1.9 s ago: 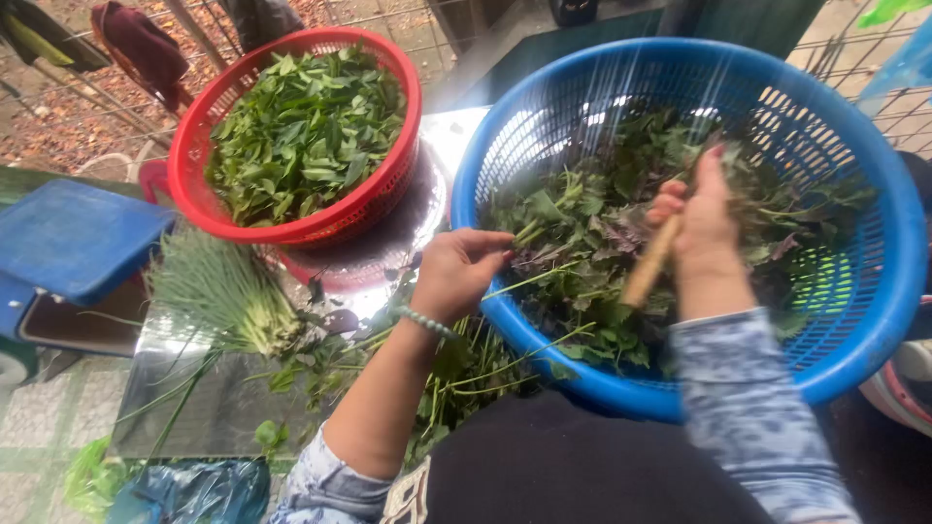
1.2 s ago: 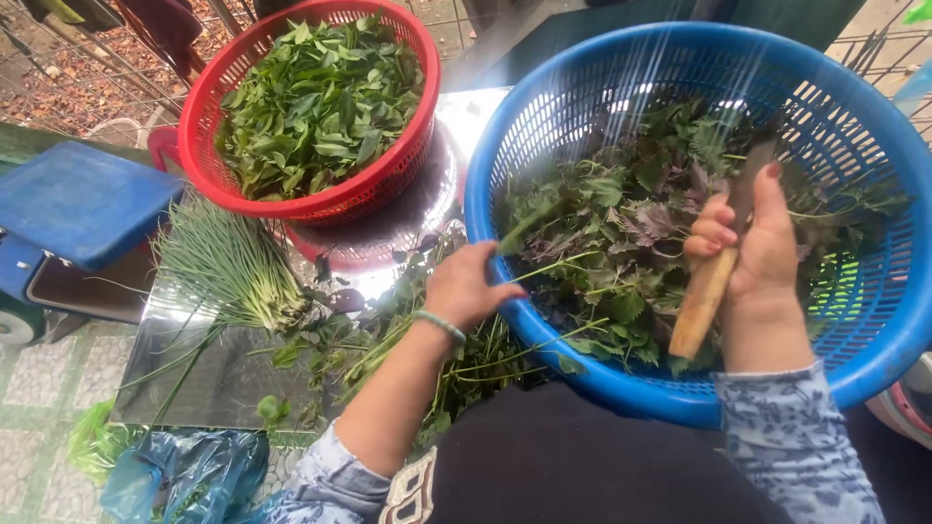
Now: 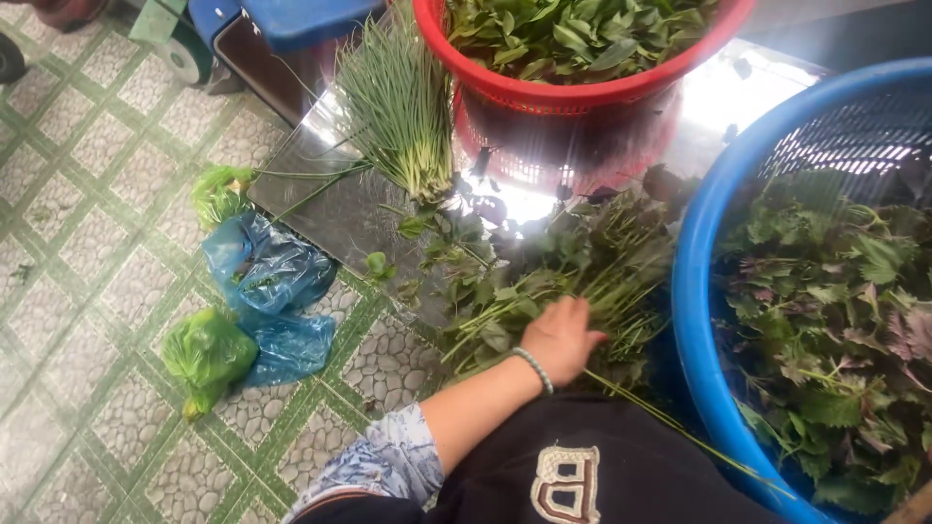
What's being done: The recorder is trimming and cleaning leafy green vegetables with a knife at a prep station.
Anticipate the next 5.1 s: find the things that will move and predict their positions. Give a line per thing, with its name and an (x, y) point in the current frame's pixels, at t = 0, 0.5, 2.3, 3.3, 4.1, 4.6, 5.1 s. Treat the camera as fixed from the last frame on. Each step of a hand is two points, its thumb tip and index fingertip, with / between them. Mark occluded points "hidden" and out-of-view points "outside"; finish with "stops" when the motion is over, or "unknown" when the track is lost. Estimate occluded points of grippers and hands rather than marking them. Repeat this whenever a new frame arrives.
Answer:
wooden-handled knife: hidden hidden (848, 376) (753, 392) (806, 372) (851, 388) (890, 402)
leafy perilla sprig: hidden hidden (661, 214) (720, 255) (796, 260) hidden hidden
thin dark perilla sprig: hidden hidden hidden (468, 186) (468, 186) (464, 174) (419, 152)
left hand: (597, 331)/(581, 308) (591, 345)/(552, 231) (609, 238)/(617, 223) (685, 276)/(682, 273) (743, 286)/(751, 288) (504, 197)/(478, 177) (426, 165)/(426, 150)

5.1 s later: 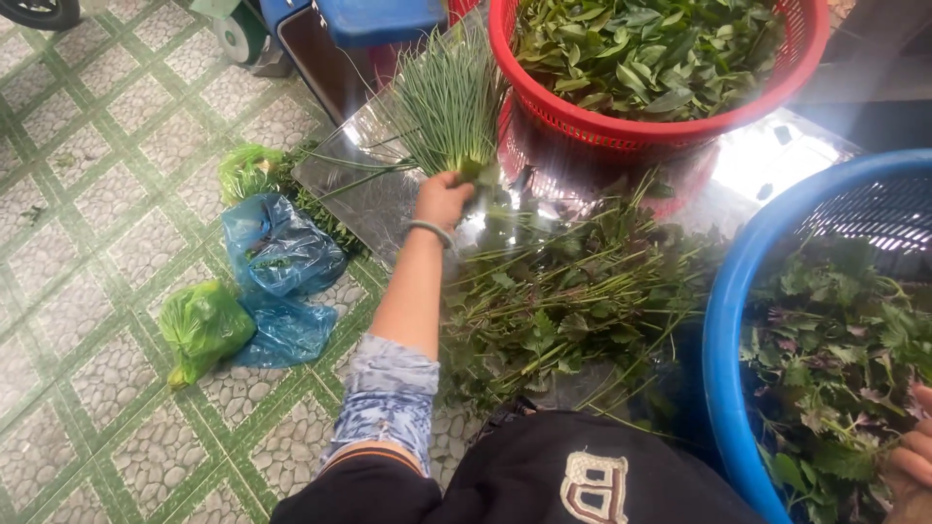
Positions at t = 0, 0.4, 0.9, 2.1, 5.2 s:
wooden-handled knife: (894, 491) (915, 506) (885, 462) outside (372, 448)
thin dark perilla sprig: (481, 178) (522, 167) (646, 194) (694, 230) hidden
left hand: (475, 192)/(478, 178) (495, 175)/(505, 160) (594, 197)/(612, 186) (661, 181)/(676, 184) (369, 489)/(373, 484)
right hand: (929, 425)/(925, 393) outside/(897, 427) outside/(850, 368) (921, 400)/outside (364, 469)/(365, 460)

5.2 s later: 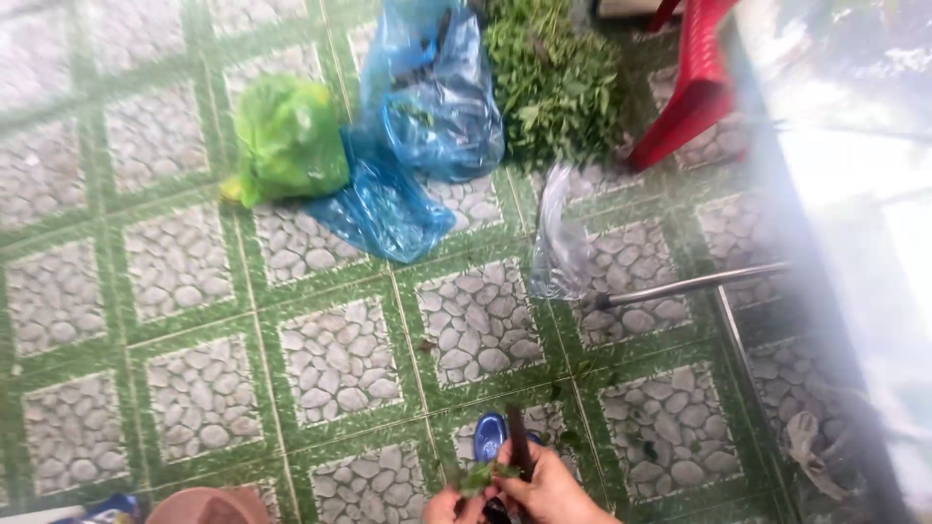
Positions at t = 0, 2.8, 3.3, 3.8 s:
wooden-handled knife: (518, 451) (527, 114) (546, 164) (720, 209)
large bunch of bright green herbs: (561, 102) (545, 72) (558, 54) outside
right hand: (498, 484)/(503, 469) (524, 121)/(535, 116) (537, 154)/(542, 152) (704, 165)/(728, 178)

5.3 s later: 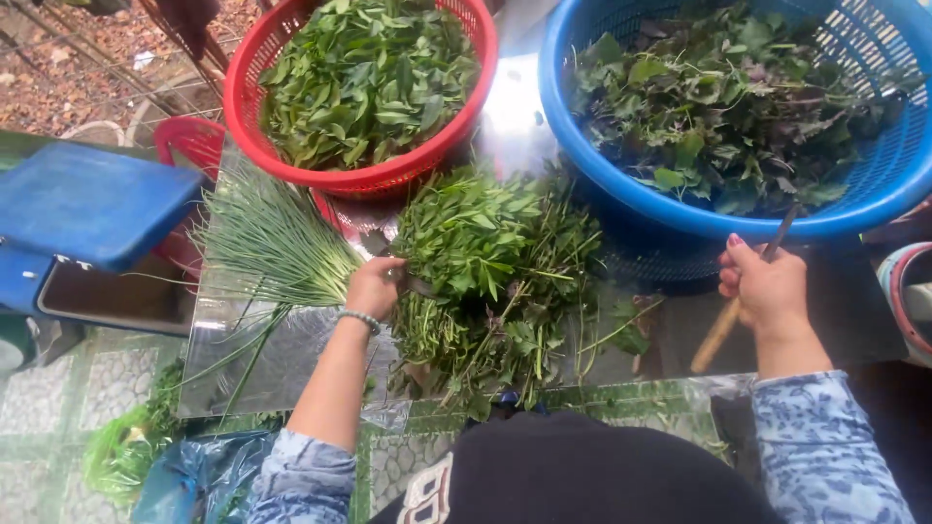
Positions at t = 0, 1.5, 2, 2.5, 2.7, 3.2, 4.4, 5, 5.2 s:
wooden-handled knife: (744, 294) (618, 344) (615, 306) (543, 311) (543, 314) (543, 303) (534, 288) (522, 270) (499, 257)
large bunch of bright green herbs: (469, 269) (482, 236) (502, 240) (505, 239) (501, 237) (500, 244) (499, 257) (477, 259) (462, 254)
left hand: (395, 280)/(401, 265) (443, 276)/(453, 261) (488, 283)/(483, 273) (498, 283)/(496, 267) (484, 264)/(483, 255) (475, 278)/(482, 265) (421, 287)/(420, 276) (464, 299)/(414, 273) (445, 297)/(426, 279)
right hand: (729, 242)/(732, 257) (604, 332)/(597, 325) (585, 301)/(580, 275) (541, 314)/(550, 316) (545, 320)/(547, 321) (544, 315)/(549, 319) (520, 305)/(525, 290) (484, 293)/(504, 250) (470, 294)/(503, 237)

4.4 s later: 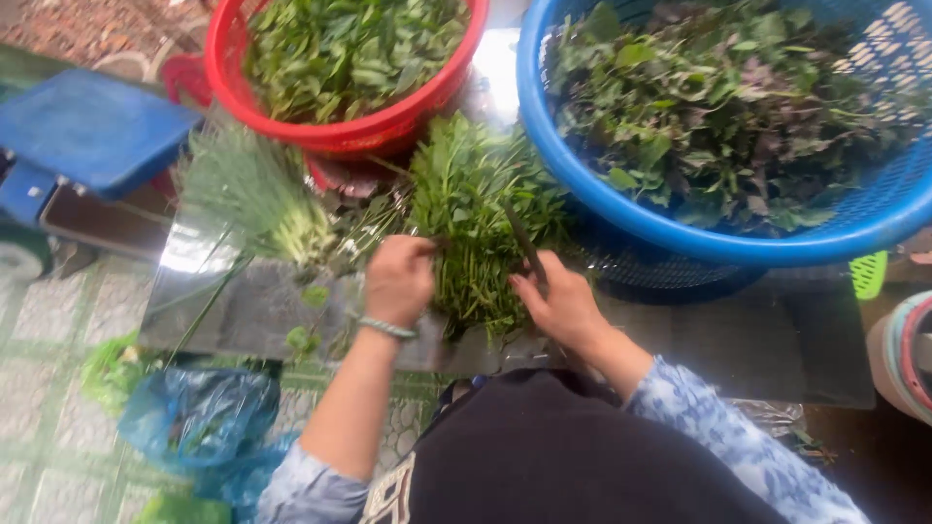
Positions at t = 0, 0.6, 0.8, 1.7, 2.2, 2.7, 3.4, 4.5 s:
wooden-handled knife: (536, 269) (527, 249) (506, 233) (583, 274) (592, 249) (580, 264) (576, 259) (671, 178)
large bunch of bright green herbs: (481, 226) (464, 227) (449, 220) (489, 209) (459, 182) stops
handful of green herb stalks: hidden hidden hidden (548, 158) (603, 146) (555, 165) (545, 141) (537, 146)
left hand: (423, 254)/(423, 243) (467, 273)/(421, 240) (447, 267)/(431, 247) (481, 199)/(489, 207) (534, 202)/(536, 189) (478, 180)/(490, 195) (493, 174)/(487, 182) (536, 178)/(533, 185)
right hand: (519, 284)/(527, 270) (485, 268)/(512, 227) (471, 267)/(513, 214) (557, 227)/(540, 231) (589, 214)/(577, 244) (571, 237)/(545, 221) (563, 239)/(549, 224) (693, 133)/(666, 147)

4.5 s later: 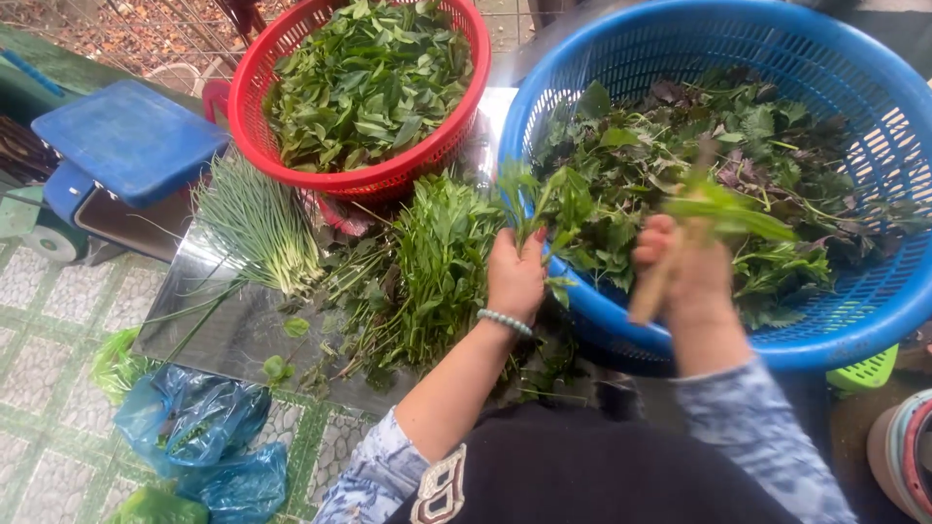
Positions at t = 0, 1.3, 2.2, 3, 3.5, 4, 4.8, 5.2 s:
wooden-handled knife: (673, 240) (699, 252) (657, 309) (572, 280) (623, 261) (690, 236) (663, 241) (672, 259)
handful of green herb stalks: (536, 215) (553, 349) (546, 367) stops
handful of green herb stalks: hidden hidden (434, 232) (496, 200) (543, 201) (547, 153) (572, 205) (568, 208)
left hand: (542, 230)/(538, 235) (579, 368)/(565, 338) (417, 278)/(418, 280) (494, 255)/(492, 246) (527, 246)/(530, 243) (544, 207)/(543, 204) (555, 221)/(551, 238) (532, 225)/(533, 245)
right hand: (695, 200)/(669, 210) (708, 197)/(673, 232) (649, 262)/(617, 278) (564, 269)/(554, 227) (631, 221)/(607, 239) (711, 182)/(682, 207) (673, 184)/(663, 180) (696, 213)/(623, 214)

